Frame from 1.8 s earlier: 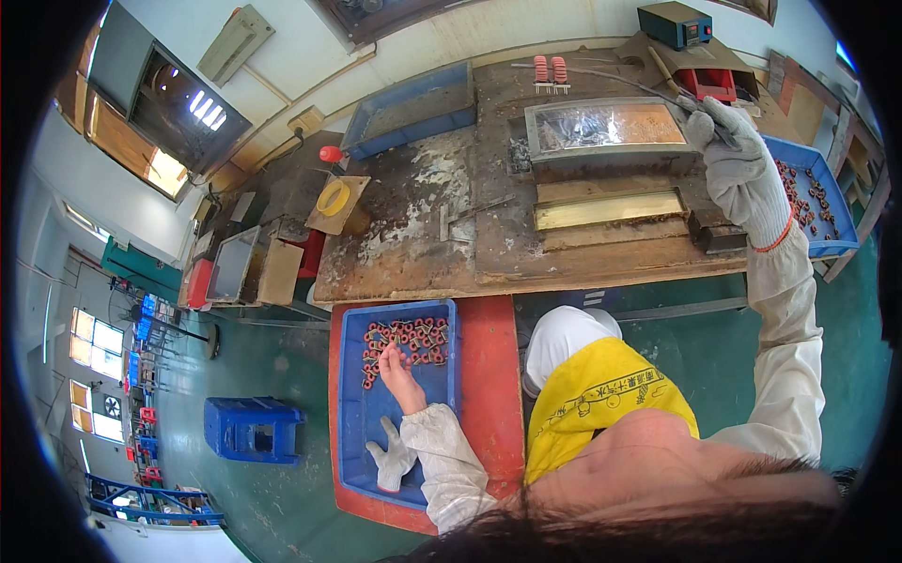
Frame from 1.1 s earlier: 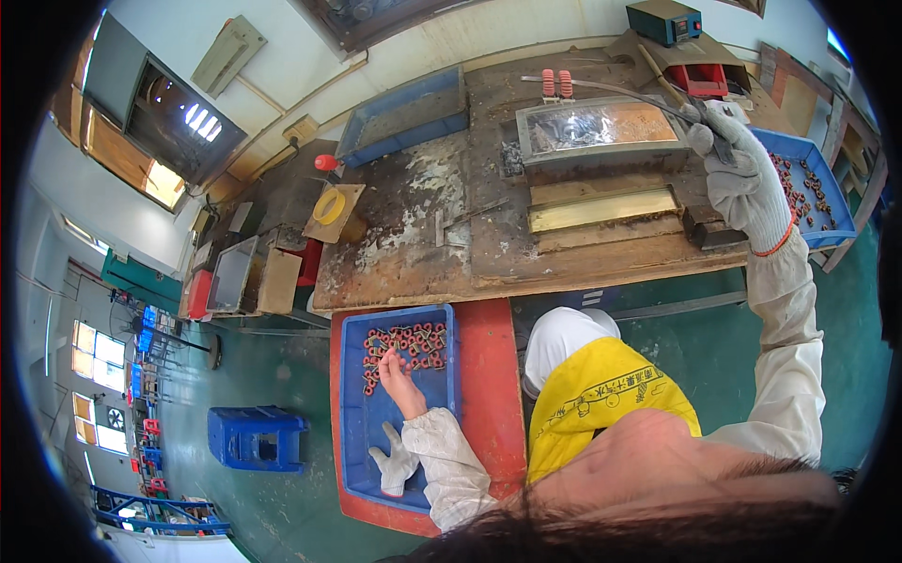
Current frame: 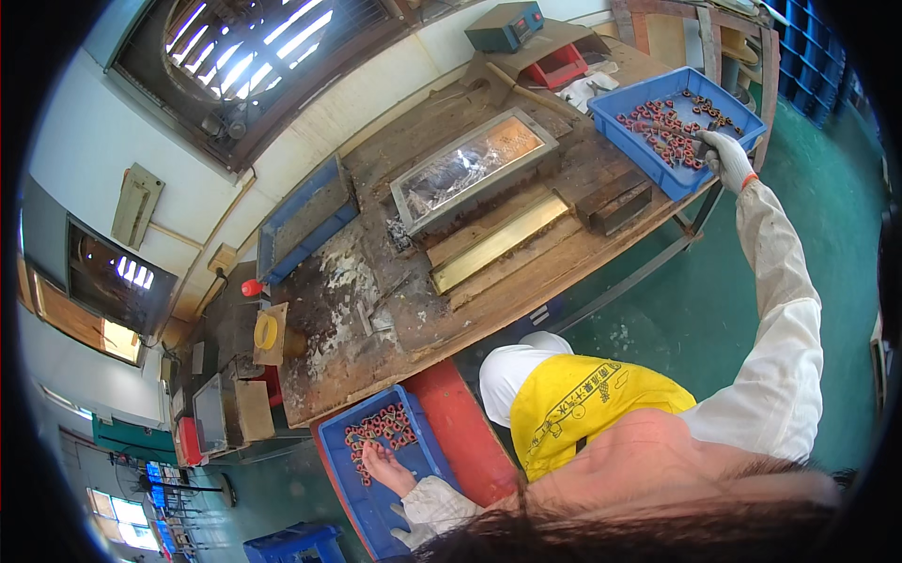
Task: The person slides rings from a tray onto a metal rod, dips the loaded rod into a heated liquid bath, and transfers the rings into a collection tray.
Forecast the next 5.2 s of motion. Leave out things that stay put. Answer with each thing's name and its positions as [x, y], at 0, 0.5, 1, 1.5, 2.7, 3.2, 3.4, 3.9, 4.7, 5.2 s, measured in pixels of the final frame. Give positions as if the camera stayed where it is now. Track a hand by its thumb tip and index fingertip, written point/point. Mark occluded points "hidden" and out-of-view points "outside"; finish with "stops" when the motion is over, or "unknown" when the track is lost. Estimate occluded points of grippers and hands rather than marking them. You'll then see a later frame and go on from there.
metal rod with cross handle: [674, 131] [574, 135] [395, 398] [405, 412] [410, 416] stops
red wire-wound ring: hidden hidden hidden [377, 451] [370, 437] [369, 428] [370, 427] [371, 429] [374, 432] [383, 434]
red wire-wound ring: hidden hidden hidden hidden hidden hidden hidden [378, 453] [364, 437] [374, 434]
left hand: [366, 450]/[366, 443] [373, 443]/[372, 438] [383, 440]/[380, 439] [401, 444]/[389, 448] [372, 442]/[366, 432] [406, 440]/[396, 432] [409, 441]/[402, 433] [408, 443]/[395, 448] [369, 444]/[364, 437] [384, 442]/[375, 430]
right hand: [705, 131]/[699, 134] [632, 137]/[618, 135] [417, 379]/[412, 379] [426, 394]/[422, 395] stops

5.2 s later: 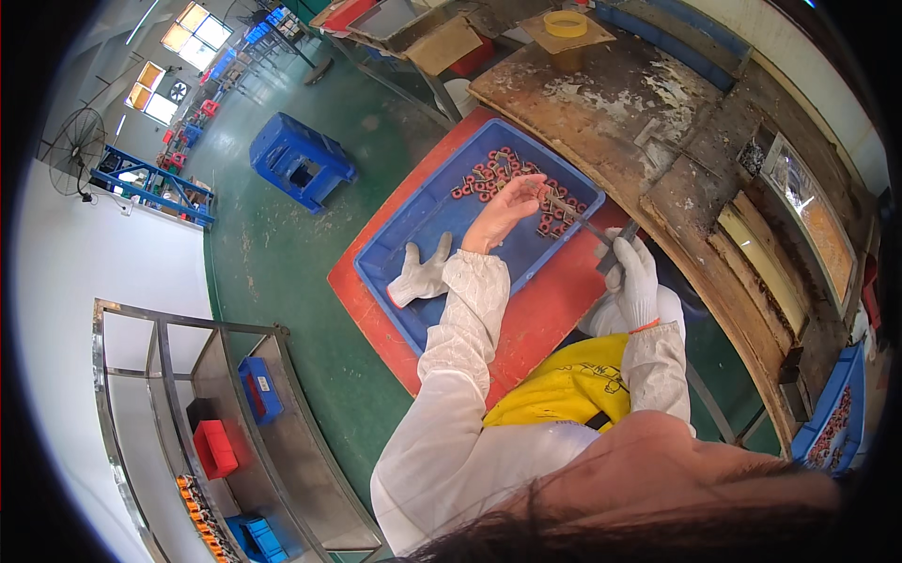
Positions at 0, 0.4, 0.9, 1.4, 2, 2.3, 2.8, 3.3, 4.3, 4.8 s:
metal rod with cross handle: [588, 225] [587, 227] [587, 227] [587, 227] [587, 227] [587, 227] [586, 227] [659, 225] [747, 282] [747, 283]
red wire-wound ring: [550, 198] [549, 204] [549, 204] [550, 205] [551, 205] [550, 204] [549, 204] [627, 188] [745, 243] [745, 243]
red wire-wound ring: [541, 187] [540, 198] [541, 199] [540, 199] [542, 199] [542, 200] [541, 200] [621, 182] [744, 235] [745, 237]
left hand: [538, 202]/[543, 186] [540, 209]/[543, 191] [538, 207]/[544, 192] [538, 209]/[542, 191] [535, 204]/[543, 191] [539, 206]/[545, 192] [540, 208]/[546, 188] [514, 190]/[531, 173] [513, 181]/[531, 174] [512, 182]/[530, 174]

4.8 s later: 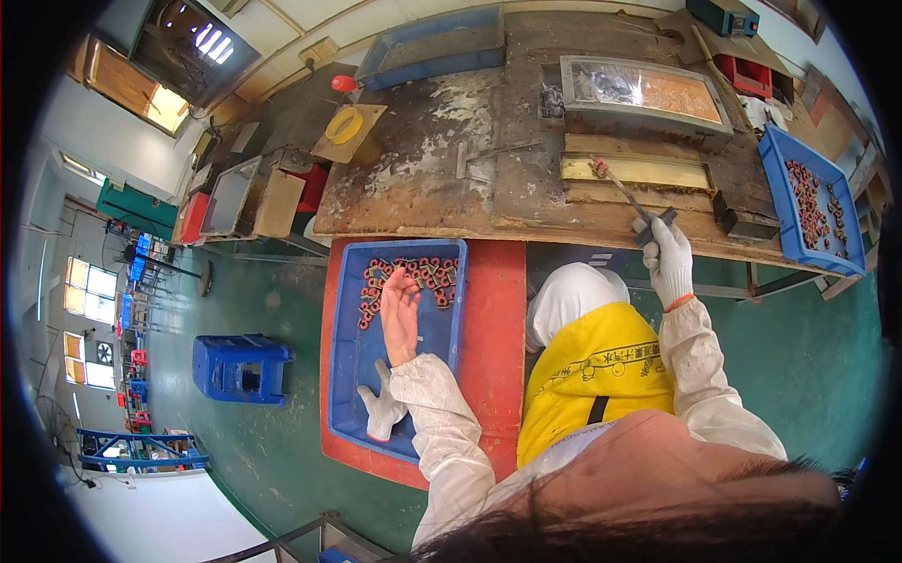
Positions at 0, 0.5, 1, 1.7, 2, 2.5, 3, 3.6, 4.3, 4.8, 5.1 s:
metal rod with cross handle: [630, 197] [633, 193] [703, 140] [718, 133] stops
red wire-wound ring: [602, 170] [606, 166] [676, 106] [693, 106] stops
red wire-wound ring: [598, 166] [601, 161] [671, 101] [688, 100] stops
right hand: [660, 220]/[652, 219] [664, 220]/[654, 215] [738, 173]/[727, 164] [748, 158]/[740, 151] stops

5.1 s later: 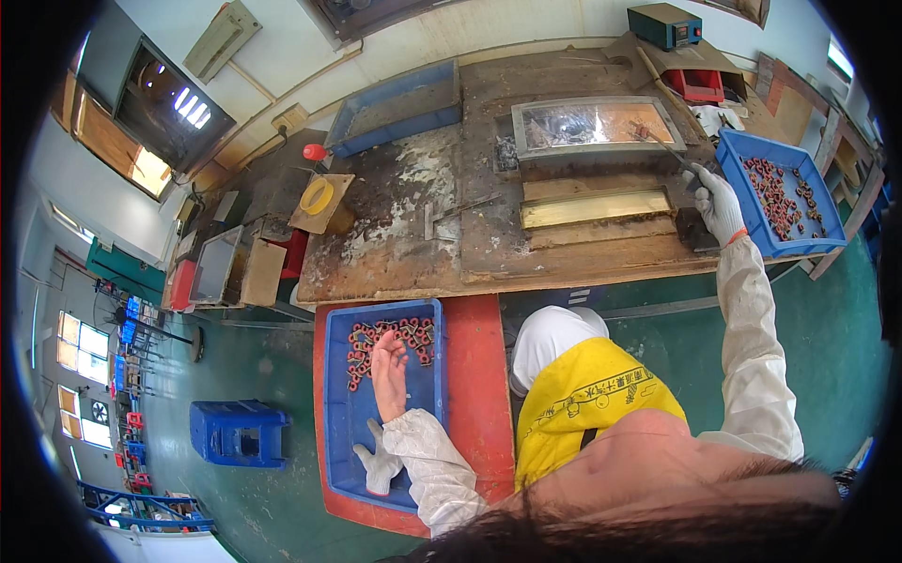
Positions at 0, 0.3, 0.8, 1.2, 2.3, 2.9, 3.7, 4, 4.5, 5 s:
metal rod with cross handle: [669, 149] [672, 146] [680, 101] [688, 105] [788, 187] [587, 187] [445, 322] [444, 325] stops
red wire-wound ring: [644, 132] [646, 127] [636, 80] [642, 82] hidden hidden hidden hidden hidden hidden
red wire-wound ring: [638, 128] [641, 123] [626, 75] [630, 78] hidden hidden hidden hidden hidden hidden
red wire-wound ring: hidden hidden hidden hidden hidden hidden [427, 359] [388, 339] [392, 335] [407, 335]
right hand: [706, 169]/[695, 165] [708, 167]/[697, 163] [734, 129]/[722, 128] [748, 136]/[736, 135] [810, 196]/[804, 199] [630, 199]/[617, 190] [478, 316]/[471, 315] stops

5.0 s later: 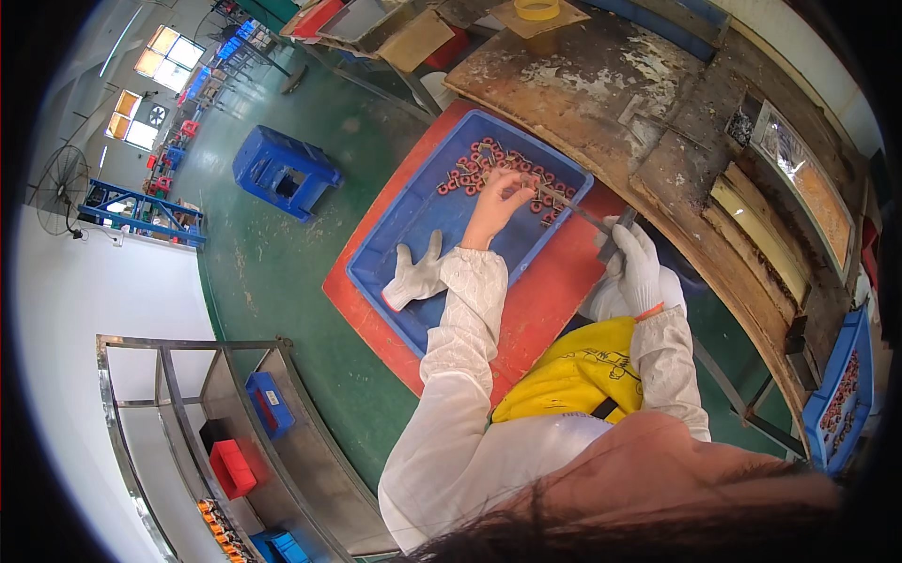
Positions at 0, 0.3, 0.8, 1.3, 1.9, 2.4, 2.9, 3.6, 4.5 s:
metal rod with cross handle: [582, 211] [586, 203] [588, 203] [586, 205] [584, 210] [583, 211] [582, 212] [674, 210] [746, 252]
red wire-wound ring: [537, 183] [542, 171] [545, 171] [543, 174] [540, 180] [546, 187] [546, 191] [647, 172] [742, 214]
red wire-wound ring: hidden hidden [530, 213] [528, 212] [523, 171] [539, 180] [538, 185] [642, 166] [741, 207]
left hand: [530, 191]/[528, 178] [530, 204]/[531, 191] [527, 220]/[527, 201] [524, 217]/[523, 202] [514, 175]/[521, 166] [535, 192]/[540, 176] [539, 198]/[542, 179] [529, 196]/[539, 177] [530, 191]/[540, 175]
right hand: [622, 227]/[610, 223] [627, 224]/[615, 218] [628, 224]/[615, 219] [626, 224]/[614, 219] [623, 226]/[611, 221] [623, 226]/[611, 222] [623, 227]/[610, 222] [708, 247]/[697, 236] [756, 292]/[751, 282]

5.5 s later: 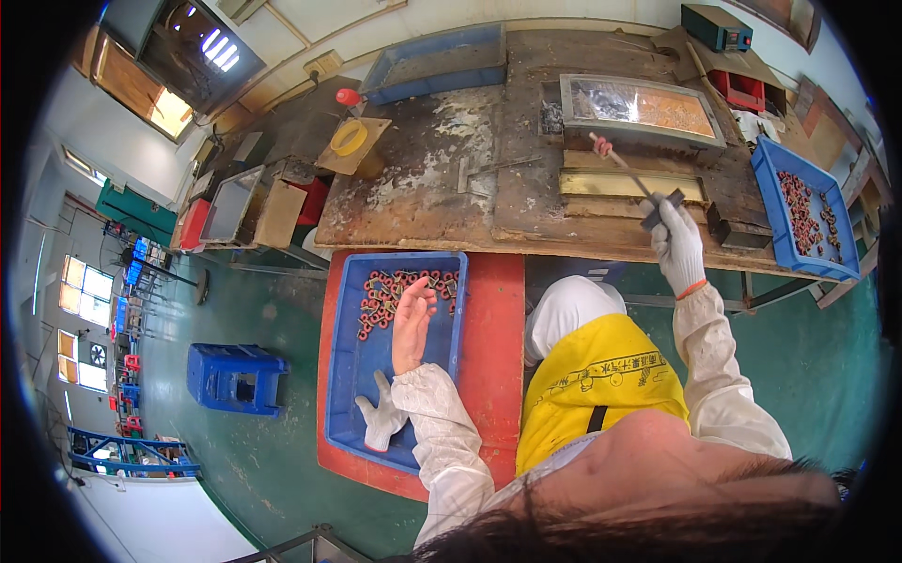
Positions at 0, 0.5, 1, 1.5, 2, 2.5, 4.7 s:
metal rod with cross handle: [634, 176] [679, 128] [726, 150] stops
red wire-wound ring: [606, 149] [657, 102] [705, 124] stops
red wire-wound ring: [599, 144] [651, 97] [700, 119] stops
right hand: [668, 204]/[658, 199] [711, 157]/[701, 149] [754, 176]/[747, 169] stops

